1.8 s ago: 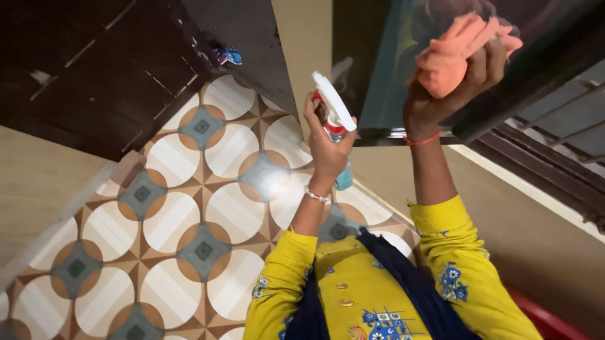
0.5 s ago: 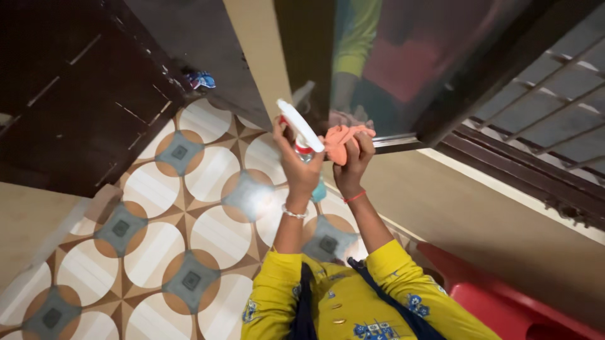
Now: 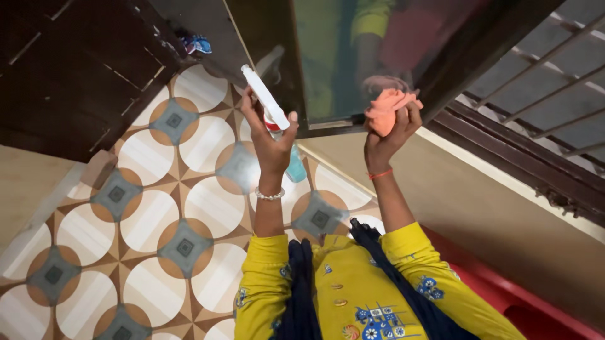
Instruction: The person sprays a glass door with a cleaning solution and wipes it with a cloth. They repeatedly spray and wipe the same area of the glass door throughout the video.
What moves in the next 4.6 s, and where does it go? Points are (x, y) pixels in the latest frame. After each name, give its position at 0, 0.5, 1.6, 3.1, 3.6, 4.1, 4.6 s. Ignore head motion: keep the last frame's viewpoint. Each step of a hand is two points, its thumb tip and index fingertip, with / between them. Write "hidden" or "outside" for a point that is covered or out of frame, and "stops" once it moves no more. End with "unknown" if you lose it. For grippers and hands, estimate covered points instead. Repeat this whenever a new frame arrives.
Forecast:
spray bottle of blue cleaner with white trigger: (277, 129) (274, 156) (282, 142) (278, 135) (274, 144) (281, 151) (277, 154)
orange cloth: (389, 110) (370, 119) (331, 120) (356, 88) (357, 93) (301, 127) (345, 109)
brown-framed glass window panel: (378, 57) (340, 49) (344, 62) (323, 49) (328, 54) (331, 59) (332, 44)
left hand: (294, 115)/(251, 85) (275, 138)/(242, 119) (292, 126)/(244, 115) (281, 121)/(236, 112) (283, 127)/(235, 120) (288, 135)/(244, 128) (285, 137)/(240, 129)
right hand: (375, 114)/(396, 97) (354, 119)/(378, 111) (324, 125)/(337, 105) (332, 99)/(351, 74) (351, 100)/(353, 80) (306, 132)/(312, 114) (330, 117)/(349, 98)

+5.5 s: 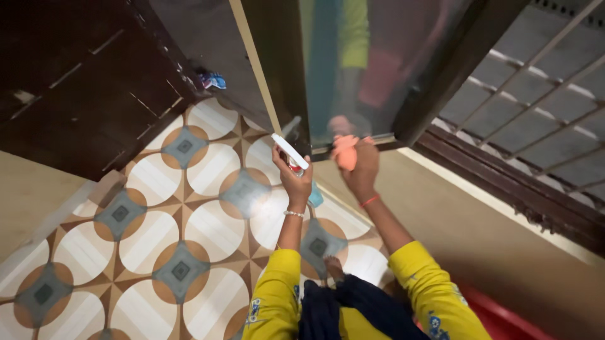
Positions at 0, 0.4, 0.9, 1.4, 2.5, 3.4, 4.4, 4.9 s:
orange cloth: (347, 151) (343, 160) (331, 167) (367, 162) (348, 163) (331, 163) (325, 164) (360, 160)
brown-framed glass window panel: (373, 66) (375, 43) (377, 7) outside (380, 12) (373, 22) (372, 13) (374, 16)
right hand: (339, 154)/(347, 144) (341, 165)/(350, 153) (334, 175)/(336, 156) (367, 169)/(371, 152) (344, 168)/(351, 154) (329, 173)/(337, 154) (324, 173)/(333, 153) (358, 168)/(363, 154)

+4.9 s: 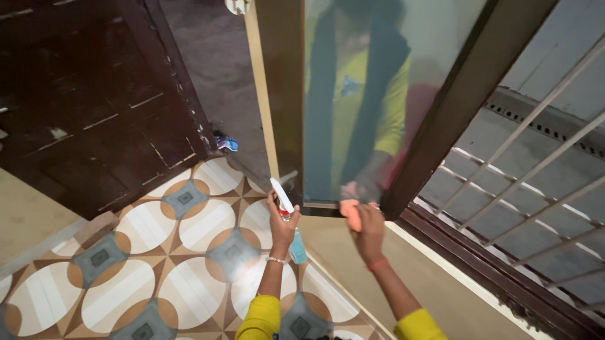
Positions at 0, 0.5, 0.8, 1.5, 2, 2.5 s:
orange cloth: (352, 213) (307, 215) (326, 216) (307, 213) (355, 214) (313, 217)
right hand: (349, 221)/(354, 208) (315, 225)/(313, 207) (331, 223)/(332, 208) (314, 223)/(312, 206) (351, 222)/(359, 206) (320, 226)/(319, 209)

